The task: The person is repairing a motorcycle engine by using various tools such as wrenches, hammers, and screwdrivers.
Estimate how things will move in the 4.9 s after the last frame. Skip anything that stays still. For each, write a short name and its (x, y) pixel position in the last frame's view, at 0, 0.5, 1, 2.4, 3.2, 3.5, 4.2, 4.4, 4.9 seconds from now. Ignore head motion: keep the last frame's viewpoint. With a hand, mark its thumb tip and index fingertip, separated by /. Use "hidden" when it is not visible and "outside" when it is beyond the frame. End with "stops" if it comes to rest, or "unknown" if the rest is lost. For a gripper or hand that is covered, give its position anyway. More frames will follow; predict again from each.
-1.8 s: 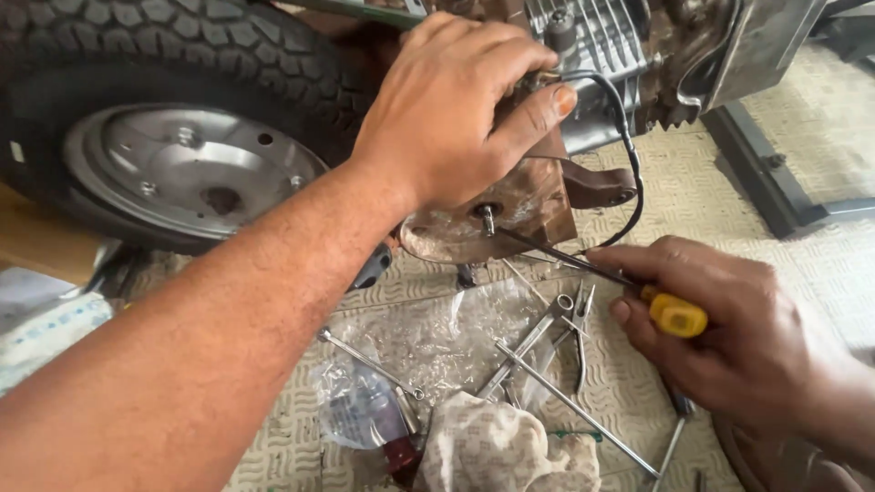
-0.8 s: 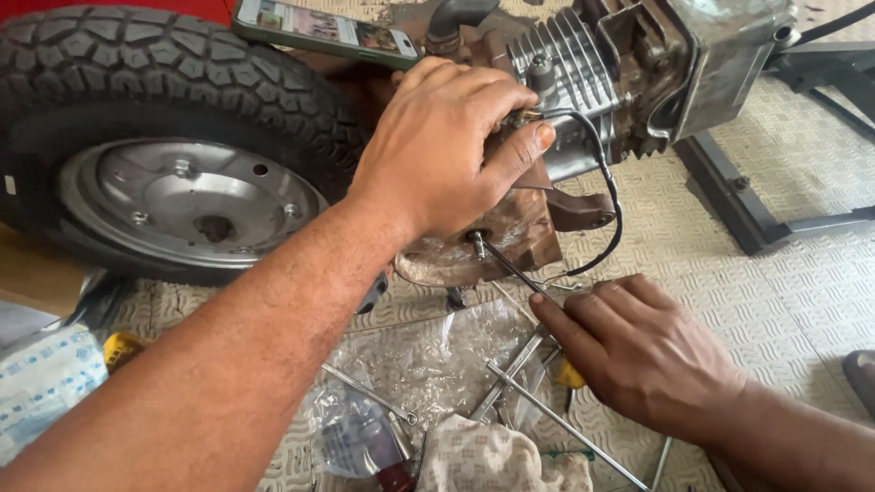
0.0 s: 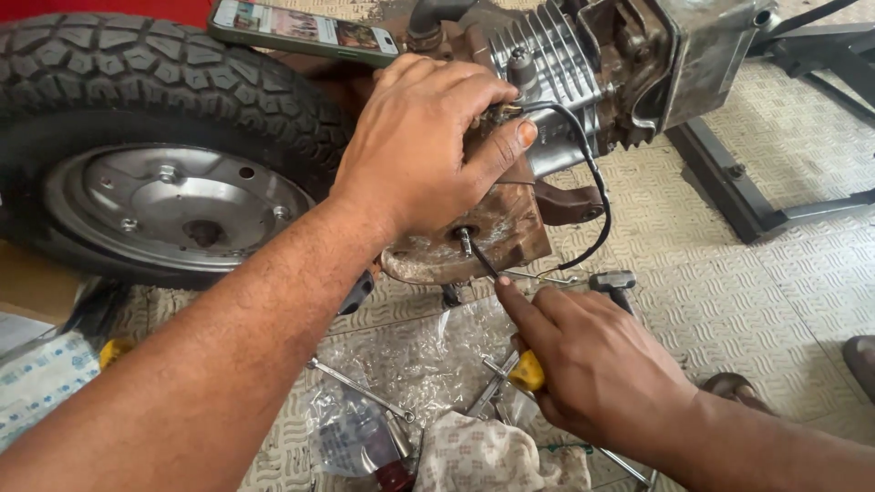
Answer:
yellow T-handle driver: (528, 370) (549, 311) (554, 230) (535, 263) (553, 142) (574, 225) (536, 288) (552, 222) (536, 166)
left hand: (527, 133)/(506, 96) (526, 132)/(505, 94) (526, 137)/(507, 98) (512, 139)/(507, 96) (505, 139)/(503, 104) (505, 133)/(504, 99) (525, 150)/(523, 112) (527, 148)/(527, 108) (531, 148)/(537, 103)
right hand: (540, 366)/(507, 275) (545, 314)/(515, 258) (554, 257)/(538, 252) (543, 280)/(533, 264) (551, 219)/(556, 220) (566, 254)/(544, 234) (568, 293)/(551, 282) (566, 245)/(561, 259) (573, 230)/(574, 227)

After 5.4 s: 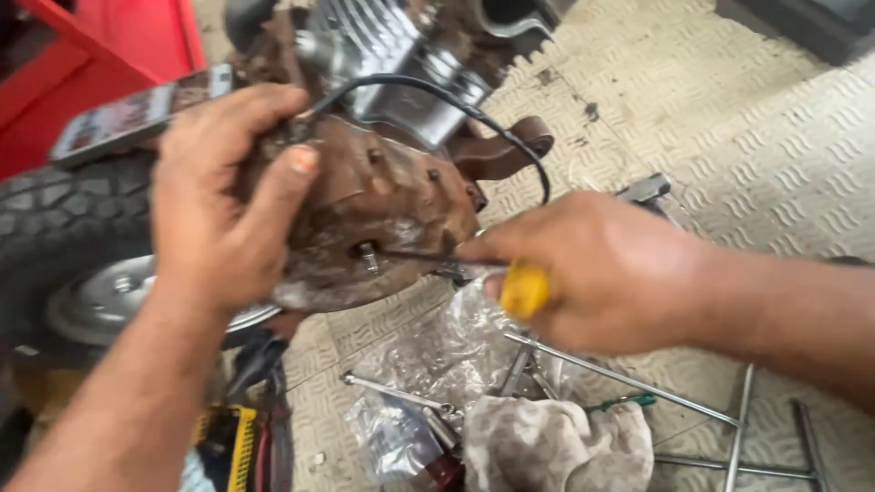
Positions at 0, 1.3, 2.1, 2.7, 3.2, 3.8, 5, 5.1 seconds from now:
yellow T-handle driver: (524, 288) (467, 234) (436, 206) (418, 209) (361, 188) (347, 166) (529, 246) (587, 298)
worn black oil seal ring: (367, 258) (367, 258) (367, 258) (368, 259) hidden hidden (454, 371) (454, 371)
left hand: (311, 163)/(295, 111) (322, 176)/(289, 134) (332, 182)/(306, 135) (360, 92)/(284, 71) (318, 118)/(284, 66) (308, 126)/(316, 120) (328, 122)/(302, 80) (322, 121)/(298, 84)
right hand: (515, 291)/(494, 270) (460, 304)/(484, 310) (422, 288)/(500, 279) (407, 213)/(453, 224) (410, 128)/(442, 163) (398, 142)/(440, 130) (534, 264)/(581, 244) (585, 311)/(621, 285)

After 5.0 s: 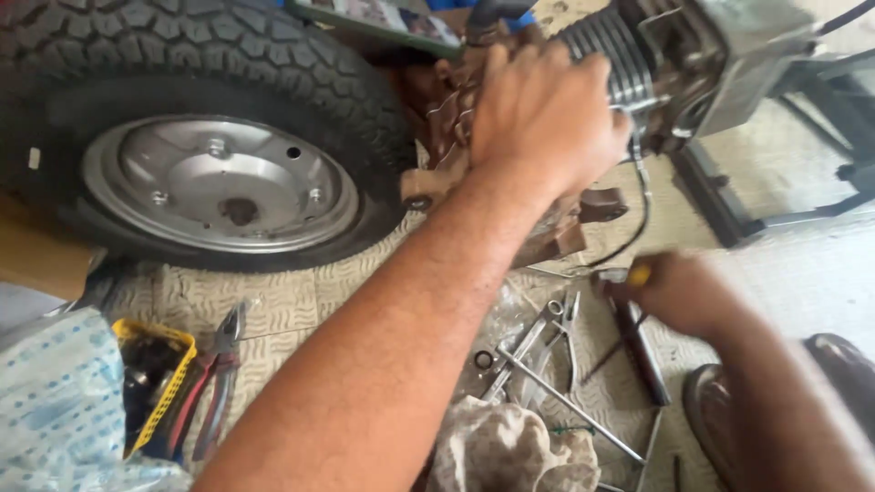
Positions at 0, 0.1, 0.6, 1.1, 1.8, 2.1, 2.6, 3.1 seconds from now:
yellow T-handle driver: (638, 276) (630, 332) (637, 386) stops
stained white rag: (511, 448) (511, 448) (541, 442) (542, 237) (603, 287) (612, 335) (540, 256) (537, 310)
left hand: (622, 117)/(598, 74) (627, 114)/(597, 75) (636, 120)/(603, 67) (617, 118)/(585, 75) (618, 115)/(584, 67) (625, 115)/(588, 66) (618, 114)/(589, 71) (613, 115)/(580, 101)
right hand: (605, 292)/(633, 292) (604, 344)/(627, 335) (498, 432)/(499, 427) (472, 250)/(472, 227) (596, 282)/(578, 250) (560, 252)/(560, 248) (522, 246)/(507, 230) (542, 276)/(526, 252)

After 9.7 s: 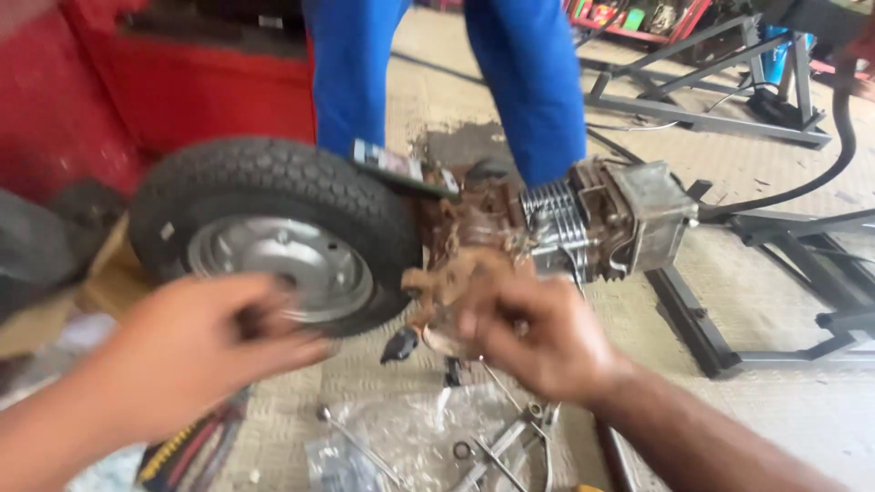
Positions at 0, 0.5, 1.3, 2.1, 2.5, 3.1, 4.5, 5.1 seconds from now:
new small oil seal ring: (517, 325) (519, 314) hidden (488, 344) (484, 342) (484, 341) (485, 342) (491, 338)
left hand: (303, 361)/(268, 352) (538, 322)/(515, 314) (488, 358)/(484, 350) (498, 347)/(495, 330) (503, 341)/(499, 329) (503, 342)/(498, 329) (493, 345)/(521, 275) (504, 343)/(531, 273)
right hand: (479, 332)/(474, 335) (544, 331)/(549, 300) (502, 388)/(517, 374) (491, 356)/(496, 345) (490, 353)/(495, 342) (495, 345)/(502, 345) (491, 347)/(496, 357) (482, 353)/(488, 361)

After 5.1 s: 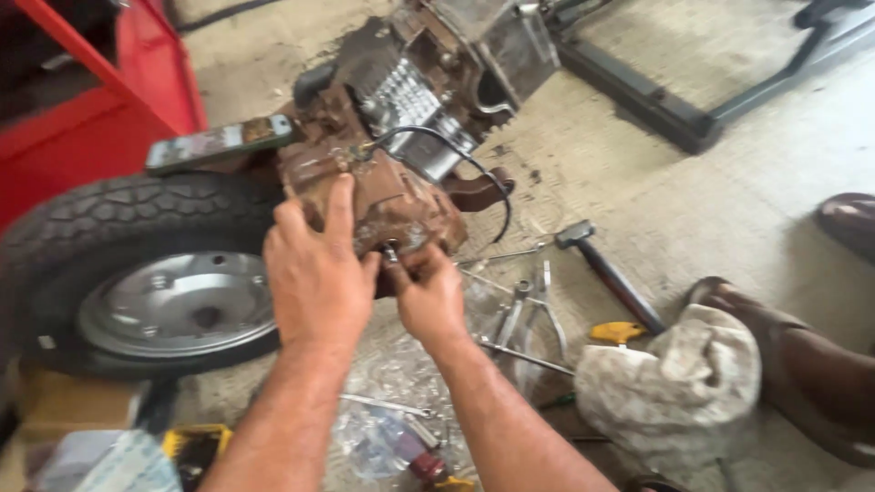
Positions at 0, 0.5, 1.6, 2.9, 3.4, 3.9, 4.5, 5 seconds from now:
hammer with black and red handle: (607, 275) (598, 281) (523, 322) (412, 266) (418, 269) (419, 254) (475, 247) (434, 281)
left hand: (377, 259)/(344, 177) (360, 263)/(335, 188) (335, 282)/(336, 195) (393, 282)/(394, 271) (401, 282)/(398, 273) (392, 278)/(398, 271) (386, 274)/(400, 276) (366, 320)/(379, 328)
right hand: (392, 270)/(404, 273) (598, 298)/(612, 283) (569, 327)/(544, 284) (400, 303)/(412, 261) (401, 303)/(420, 262) (406, 295)/(418, 254) (458, 285)/(466, 245) (415, 314)/(428, 278)

